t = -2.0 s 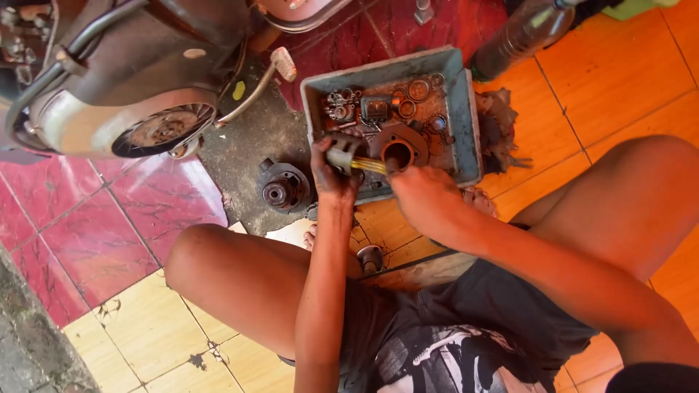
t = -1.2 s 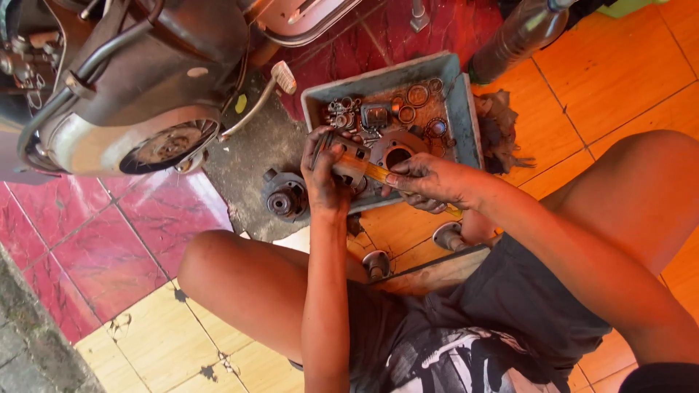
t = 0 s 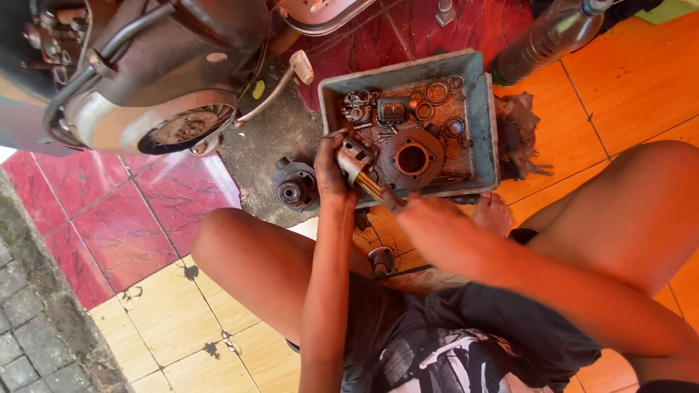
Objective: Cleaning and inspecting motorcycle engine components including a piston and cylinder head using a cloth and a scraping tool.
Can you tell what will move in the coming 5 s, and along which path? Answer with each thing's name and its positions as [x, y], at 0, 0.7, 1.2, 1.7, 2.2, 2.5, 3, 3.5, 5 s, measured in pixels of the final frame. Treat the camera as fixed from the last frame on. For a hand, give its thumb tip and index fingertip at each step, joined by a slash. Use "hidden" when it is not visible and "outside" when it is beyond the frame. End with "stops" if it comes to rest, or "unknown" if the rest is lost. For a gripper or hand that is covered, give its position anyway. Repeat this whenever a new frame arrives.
metal piston: [352, 155] [370, 155] [360, 152] [373, 161] [395, 172] [385, 173] [389, 174] [363, 171] [366, 172]
yellow wire brush: [378, 192] [396, 183] [402, 190] [418, 220] [415, 226] [412, 229] [417, 224] [394, 221] [429, 222]
left hand: [342, 137]/[346, 132] [361, 131]/[359, 133] [352, 129]/[356, 131] [353, 140]/[364, 127] [384, 153]/[395, 149] [375, 151]/[384, 151] [380, 155]/[386, 152] [350, 154]/[363, 149] [357, 153]/[368, 148]
right hand: [420, 234]/[414, 233] [432, 219]/[431, 222] [430, 202]/[434, 212] [423, 222]/[403, 208] [412, 219]/[399, 219] [409, 226]/[397, 224] [415, 215]/[399, 209] [413, 235]/[401, 226] [442, 253]/[436, 245]

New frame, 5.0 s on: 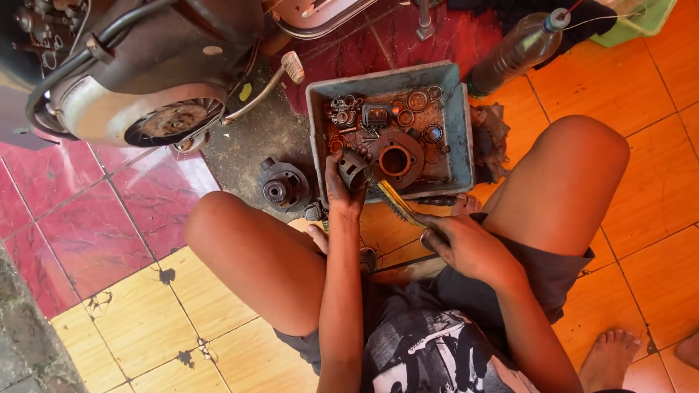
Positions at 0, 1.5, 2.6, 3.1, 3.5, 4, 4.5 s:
metal piston: [352, 169] [351, 167] [368, 174] [381, 163] [363, 173] [337, 170] [342, 169]
yellow wire brush: [411, 215] [405, 203] [407, 225] [401, 208] [400, 225] [388, 232] [450, 180]
left hand: [343, 151]/[353, 147] [338, 149]/[353, 150] [356, 150]/[374, 152] [378, 155]/[375, 142] [344, 151]/[369, 147] [309, 159]/[338, 144] [326, 153]/[355, 148]
right hand: [424, 244]/[418, 236] [434, 244]/[434, 215] [407, 221]/[388, 207] [406, 221]/[395, 203] [418, 219]/[402, 221] [414, 224]/[392, 234] [456, 224]/[452, 183]

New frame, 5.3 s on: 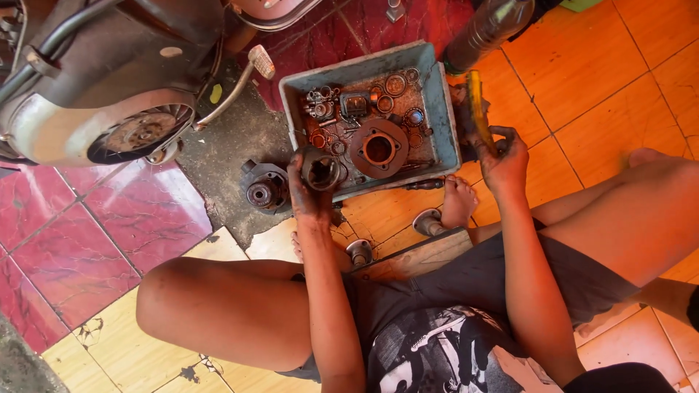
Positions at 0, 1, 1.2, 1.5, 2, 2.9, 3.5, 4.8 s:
metal piston: [319, 170] [314, 173] [317, 174] [320, 177] [321, 171] hidden hidden [367, 188]
yellow wire brush: [479, 118] [441, 142] [433, 142] stops
dirty dark rag: [463, 115] [463, 115] [463, 115] [476, 109] [610, 116] [382, 208] [382, 175] [401, 185]
left hand: [297, 160]/[309, 151] [295, 162]/[302, 160] [297, 163]/[305, 161] [303, 162]/[310, 159] [303, 160]/[317, 144] [349, 176]/[359, 164] [350, 170]/[357, 150] [333, 168]/[356, 150]
right hand: [481, 144]/[489, 132] [446, 147]/[445, 142] [478, 138]/[485, 137] [461, 126]/[468, 122] [570, 96]/[573, 79] [383, 225]/[361, 201] [389, 202]/[377, 205] [391, 177]/[401, 173]

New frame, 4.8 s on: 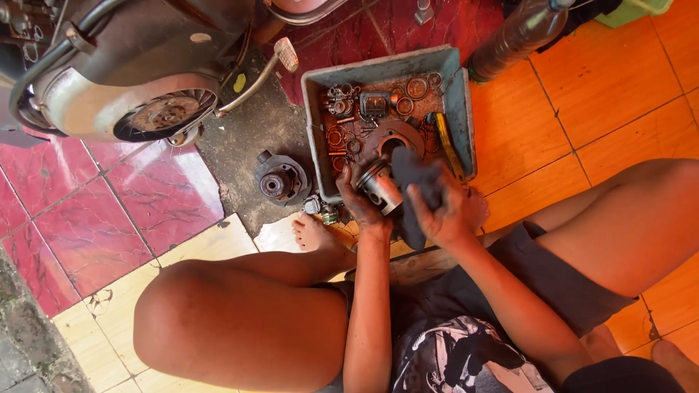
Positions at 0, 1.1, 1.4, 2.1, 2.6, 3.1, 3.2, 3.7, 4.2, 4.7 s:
metal piston: [380, 189] [379, 174] [380, 172] [384, 165] [384, 175] [385, 184] [371, 180] [389, 185] [382, 189] [375, 172]
dirty dark rag: [417, 188] [403, 174] [391, 185] [405, 182] [384, 197] [415, 189] [405, 190] [412, 187] [411, 174] [448, 170]
left hand: [348, 166]/[372, 150] [369, 169]/[379, 155] [369, 166]/[380, 156] [356, 160]/[384, 142] [362, 170]/[382, 153] [358, 167]/[382, 155] [345, 168]/[376, 153] [375, 156]/[390, 158] [350, 174]/[372, 164] [352, 157]/[383, 158]
right hand: [406, 179]/[415, 177] [403, 183]/[401, 192] [405, 208]/[398, 188] [401, 228]/[389, 189] [401, 233]/[378, 187] [404, 172]/[402, 171] [398, 194]/[397, 177] [404, 169]/[404, 177] [408, 174]/[404, 179] [445, 156]/[457, 149]

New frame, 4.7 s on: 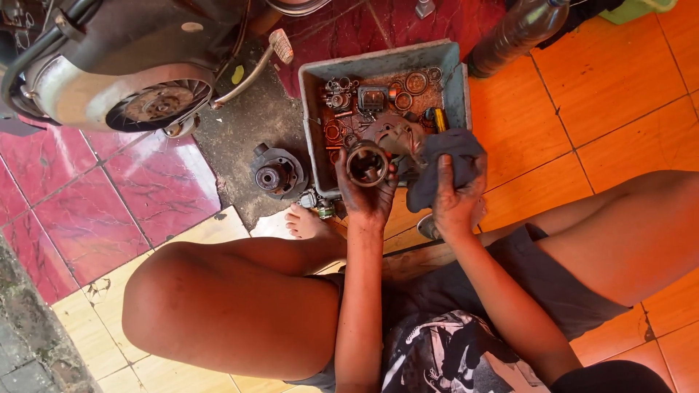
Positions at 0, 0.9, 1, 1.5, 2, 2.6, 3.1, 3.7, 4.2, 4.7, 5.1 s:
metal piston: [367, 165] [386, 180] [386, 185] [360, 173] [377, 176] [374, 178] [380, 187] [369, 171] [370, 176] [364, 171] [364, 183]
dirty dark rag: [439, 164] [395, 240] [399, 249] [402, 187] [403, 177] [391, 241] [385, 228] [425, 171] [401, 178] [386, 196] [400, 187]
left hand: [344, 150]/[376, 151] [383, 156]/[377, 151] [373, 155]/[373, 154] [336, 155]/[366, 151] [360, 153]/[366, 160] [359, 157]/[372, 146] [380, 164]/[380, 154] [350, 149]/[362, 143] [358, 156]/[360, 147] [343, 149]/[366, 147] [339, 170]/[359, 149]
right hand: [438, 150]/[450, 143] [385, 217]/[387, 217] [387, 220]/[383, 213] [400, 211]/[397, 172] [379, 203]/[373, 192] [398, 225]/[388, 212] [380, 206]/[393, 223] [399, 197]/[390, 169] [380, 203]/[388, 211] [381, 194]/[379, 176] [376, 191]/[401, 165]

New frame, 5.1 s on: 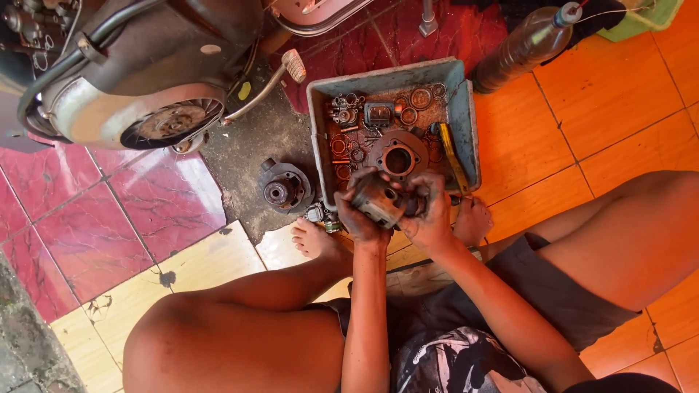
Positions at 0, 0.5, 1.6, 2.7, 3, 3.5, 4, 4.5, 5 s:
metal piston: [379, 201] [374, 200] [367, 190] [378, 193] [381, 196] [389, 194] [366, 192] [377, 176] [392, 177]
dirty dark rag: [415, 204] [411, 214] [386, 212] [404, 235] [403, 231] [408, 234] [416, 215] [401, 197] [422, 203]
left hand: [354, 187]/[374, 167] [347, 192]/[364, 171] [351, 171]/[374, 172] [368, 167]/[359, 184] [371, 176]/[368, 180] [396, 171]/[383, 173] [343, 172]/[364, 172] [371, 169]/[375, 165] [386, 171]/[383, 158]
right hand: [391, 208]/[415, 182] [406, 204]/[418, 188] [388, 228]/[381, 221] [398, 223]/[389, 215] [396, 223]/[390, 210] [402, 234]/[402, 217] [418, 213]/[408, 204] [385, 200]/[391, 195] [404, 195]/[423, 184]

